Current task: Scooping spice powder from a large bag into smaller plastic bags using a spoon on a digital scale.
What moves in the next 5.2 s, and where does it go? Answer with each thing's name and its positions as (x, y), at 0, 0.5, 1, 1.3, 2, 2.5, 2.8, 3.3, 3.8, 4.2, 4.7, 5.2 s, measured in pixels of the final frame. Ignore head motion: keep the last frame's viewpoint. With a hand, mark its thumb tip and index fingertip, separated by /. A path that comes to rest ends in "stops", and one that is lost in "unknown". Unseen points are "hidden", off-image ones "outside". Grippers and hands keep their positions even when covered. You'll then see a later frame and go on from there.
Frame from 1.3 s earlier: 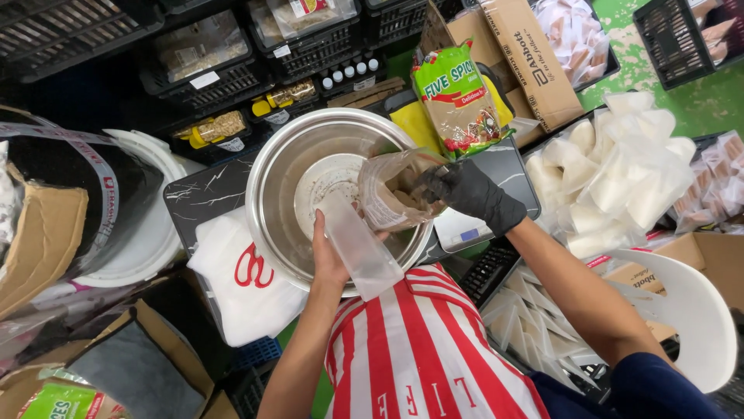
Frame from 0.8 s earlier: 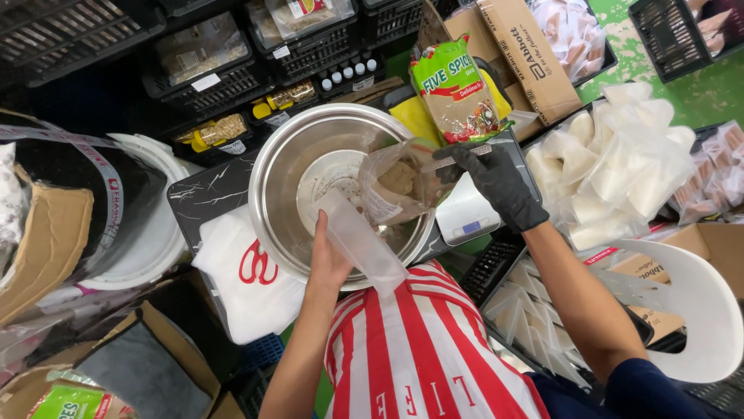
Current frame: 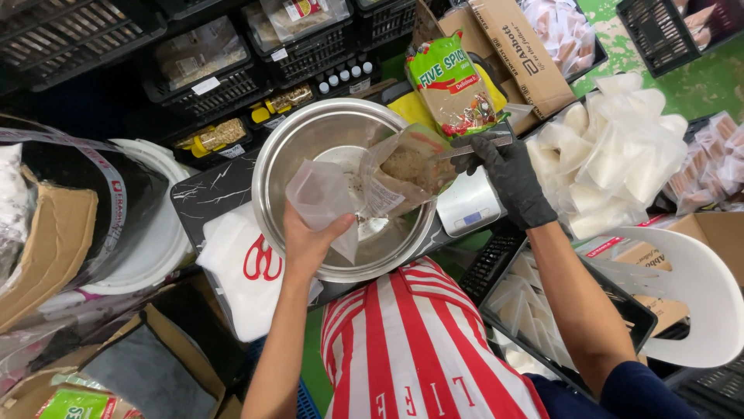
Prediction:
small clear plastic bag: (324, 205) (349, 186) (369, 187) (368, 188) (365, 185) (364, 184) (360, 189) (359, 189) (359, 184) (375, 185) (362, 189) (371, 192)
metal spoon: (453, 152) (484, 144) (422, 163) (393, 189) (409, 168) (416, 158) (448, 157) (456, 161) (477, 153) (404, 183) (457, 148) hidden
left hand: (356, 218)/(310, 173) (374, 217)/(338, 149) (389, 226)/(361, 154) (388, 217)/(359, 154) (383, 213)/(355, 164) (382, 210)/(352, 164) (378, 211)/(344, 167) (381, 212)/(344, 157) (378, 211)/(348, 152) (392, 217)/(366, 151) (382, 211)/(346, 164) (393, 227)/(357, 171)
right hand: (470, 135)/(460, 140) (517, 128)/(504, 134) (434, 154)/(424, 164) (414, 187)/(406, 187) (400, 156)/(396, 155) (421, 149)/(414, 150) (464, 147)/(453, 145) (475, 151)/(467, 150) (509, 136)/(498, 139) (413, 180)/(410, 184) (466, 148)/(457, 148) (413, 163)/(408, 159)

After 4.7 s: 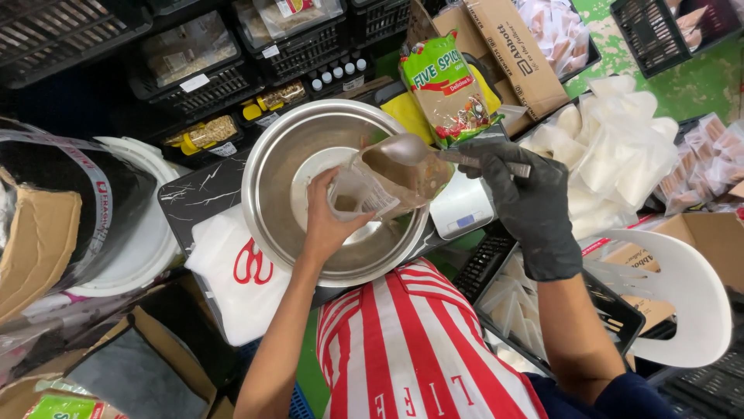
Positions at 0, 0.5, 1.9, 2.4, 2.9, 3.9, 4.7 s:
small clear plastic bag: (355, 193) (363, 196) (350, 204) (353, 197) (350, 202) (345, 204) (320, 199)
metal spoon: (451, 157) hidden (442, 165) (419, 181) (374, 233) (398, 217) (461, 172)
left hand: (375, 216)/(339, 168) (386, 233)/(350, 175) (373, 227)/(334, 172) (365, 228)/(335, 167) (367, 215)/(330, 170) (366, 213)/(325, 173) (346, 215)/(295, 169)
right hand: (460, 158)/(451, 158) (407, 167)/(402, 163) (479, 152)/(468, 155) (450, 159)/(436, 169) (401, 239)/(390, 229) (418, 218)/(409, 207) (491, 165)/(479, 156)

